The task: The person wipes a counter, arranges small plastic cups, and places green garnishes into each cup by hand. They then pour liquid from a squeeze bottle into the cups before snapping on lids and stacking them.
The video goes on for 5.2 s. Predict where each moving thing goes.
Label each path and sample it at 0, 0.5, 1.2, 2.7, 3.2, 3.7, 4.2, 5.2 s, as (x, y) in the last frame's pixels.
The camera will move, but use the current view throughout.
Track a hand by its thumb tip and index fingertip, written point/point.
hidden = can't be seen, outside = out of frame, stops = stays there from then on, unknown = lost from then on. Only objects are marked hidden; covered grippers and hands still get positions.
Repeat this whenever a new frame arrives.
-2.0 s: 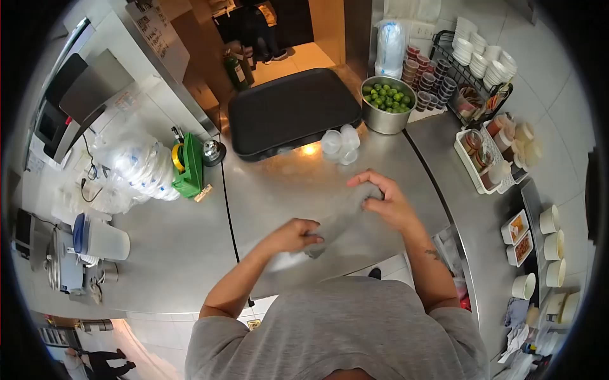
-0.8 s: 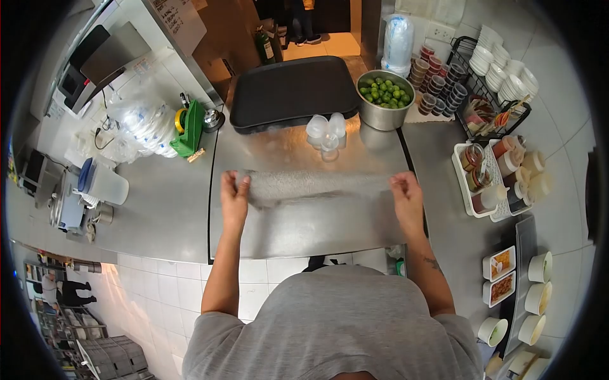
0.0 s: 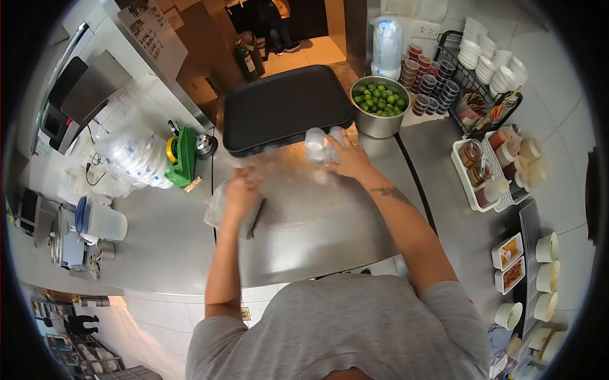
clear lidded sauce cup: hidden hidden hidden (466, 256) (490, 267) stops
clear lidded sauce cup: hidden hidden hidden hidden hidden (474, 298) (487, 294) (487, 294)
clear plastic sauce cup stack: (324, 144) (349, 192) (354, 195) (476, 297) (483, 306) (484, 324) (482, 336) (477, 355)
left hand: (262, 183)/(255, 171) (338, 192)/(339, 188) (338, 197)/(342, 191) (463, 264)/(465, 263) (478, 305)/(481, 302) (477, 309)/(482, 308) (480, 333)/(482, 331) (474, 353)/(476, 351)
right hand: (327, 164)/(328, 137) (348, 210)/(362, 186) (348, 205)/(356, 181) (468, 299)/(486, 290) (475, 309)/(493, 297) (478, 323)/(494, 316) (475, 333)/(492, 327) (471, 351)/(488, 347)

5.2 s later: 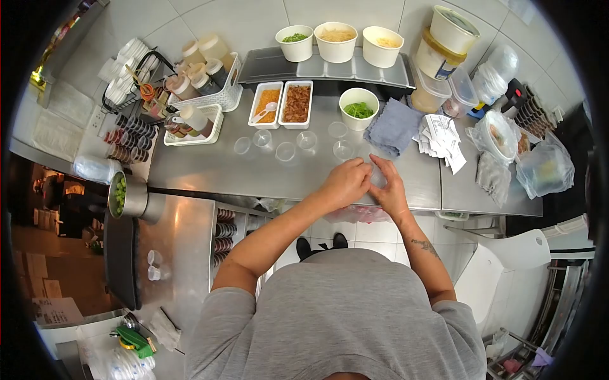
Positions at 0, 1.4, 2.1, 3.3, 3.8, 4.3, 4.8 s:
blue cloth: (393, 126) (393, 126) (393, 126) (483, 135) (467, 83) stops
pile of paper receipts: (440, 141) (440, 141) (435, 131) hidden (452, 137) (452, 137) (453, 124)
gray rag: (493, 178) (493, 178) (493, 178) (493, 178) (493, 178) (471, 185) (446, 162)
small paper bowl of greens: (358, 107) (358, 107) (358, 107) (358, 107) (358, 107) (359, 106) (392, 112)
clear plastic sauce cup stack: (376, 175) (416, 176) (420, 182) stops
left hand: (366, 181)/(364, 177) (408, 182)/(408, 179) (405, 156)/(403, 154) (467, 133)/(470, 126) (403, 156)/(408, 151) (383, 134)/(387, 124) (384, 125)/(390, 122)
right hand: (364, 183)/(372, 156) (404, 185)/(417, 156) (451, 119)/(453, 114) (497, 138)/(491, 133) (496, 139)/(498, 142) (469, 185)/(475, 176) (453, 145)/(462, 132)

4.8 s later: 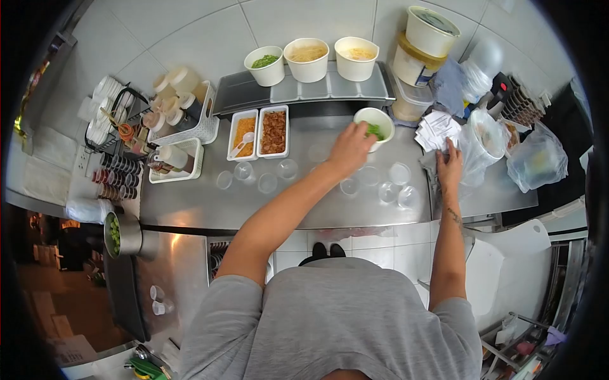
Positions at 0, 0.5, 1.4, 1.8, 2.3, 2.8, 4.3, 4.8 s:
gray rag: (433, 171) (440, 175) (446, 181) stops
small paper bowl of greens: (373, 128) (395, 129) stops
clear lidded sauce cup: (244, 172) (244, 172) (244, 172) (244, 172) (246, 175) (280, 179) stops
clear lidded sauce cup: (287, 170) (287, 170) (287, 170) (303, 175) (311, 164) stops
clear lidded sauce cup: (349, 185) (348, 187) (350, 167) (351, 157) stops
clear lidded sauce cup: hidden hidden hidden hidden hidden hidden (342, 219) (317, 142)
clear plastic sauce cup stack: (407, 198) (407, 198) (394, 197) (364, 201) (351, 208) (345, 191) (350, 223) (418, 200)
left hand: (364, 145)/(371, 141) (354, 192)/(356, 185) (342, 178)/(337, 167) (306, 188)/(304, 181) (253, 183)/(249, 181) (176, 239)/(166, 235) (339, 231)/(339, 226) (324, 152)/(327, 145)
right hand: (440, 152)/(448, 137) (426, 176)/(431, 166) (383, 201)/(394, 184) (358, 215)/(360, 191) (347, 222)/(344, 198) (337, 201)/(338, 174) (340, 237)/(335, 200) (405, 209)/(425, 175)

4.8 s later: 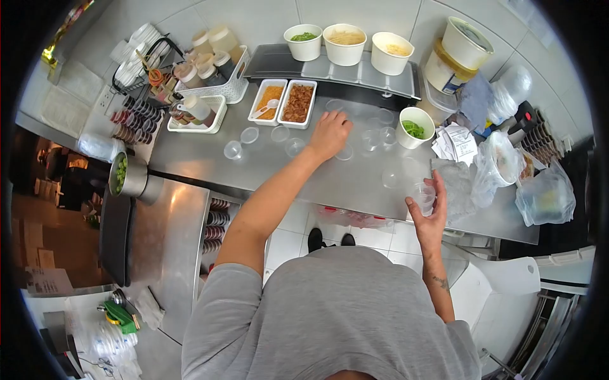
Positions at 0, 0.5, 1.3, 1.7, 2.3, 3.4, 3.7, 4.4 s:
clear lidded sauce cup: hidden (407, 203) (346, 169) (344, 162) (342, 152) (345, 173) stops
clear plastic sauce cup stack: (422, 197) (410, 211) (408, 184) (407, 192) (384, 169) (372, 163) stops
left hand: (342, 132)/(346, 126) (404, 213)/(404, 211) (358, 179)/(362, 170) (385, 163)/(393, 157) (349, 185)/(348, 175) (304, 37)/(311, 37) (300, 29)/(304, 29) (347, 115)/(350, 114)
right hand: (409, 201)/(435, 172) (396, 215)/(416, 179) (406, 178)/(418, 159) (409, 199)/(412, 186) (390, 182)/(390, 164) (369, 176)/(382, 153) stops

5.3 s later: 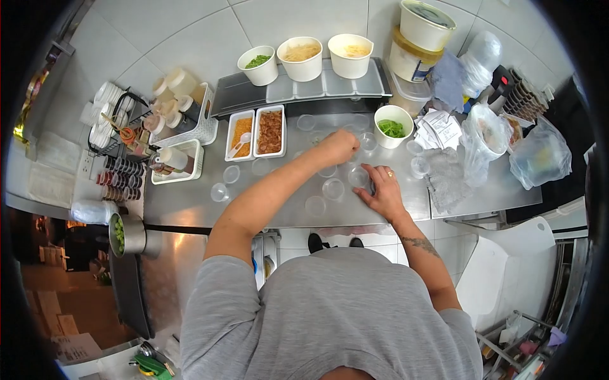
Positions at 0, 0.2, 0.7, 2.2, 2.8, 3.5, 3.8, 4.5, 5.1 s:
left hand: (350, 151)/(353, 150) (346, 151)/(347, 151) (362, 156)/(364, 155) (254, 46)/(256, 45) (303, 166)/(311, 161) (354, 173)/(356, 171) (358, 176)/(361, 174) (368, 148)/(374, 146) (275, 57)/(281, 54)
right hand: (358, 189)/(365, 165) (358, 189)/(365, 165) (359, 189)/(366, 166) (360, 190)/(367, 166) (360, 191)/(364, 168) (360, 191)/(366, 168) (360, 190)/(367, 169) (361, 190)/(366, 168) (370, 190)/(380, 163)

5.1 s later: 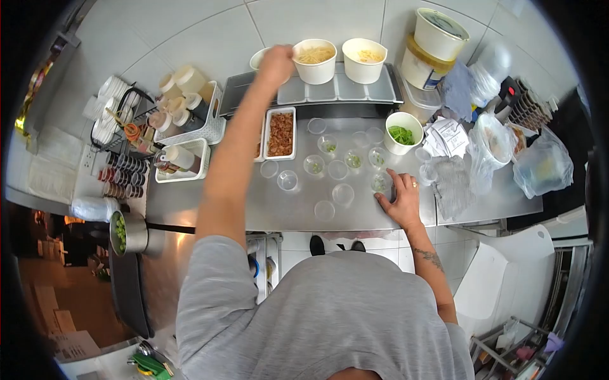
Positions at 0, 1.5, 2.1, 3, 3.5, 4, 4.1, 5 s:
left hand: (290, 58)/(295, 56) (340, 193)/(343, 190) (331, 194)/(334, 189) (289, 182)/(293, 178) (257, 57)/(262, 53) (264, 57)/(269, 56) (263, 56)/(267, 53) (225, 190)/(227, 188)
right hand: (379, 196)/(390, 170) (337, 211)/(348, 172) (336, 213)/(345, 174) (338, 206)/(344, 182) (337, 203)/(344, 179) (337, 202)/(345, 179) (337, 203)/(345, 180) (334, 206)/(343, 179)

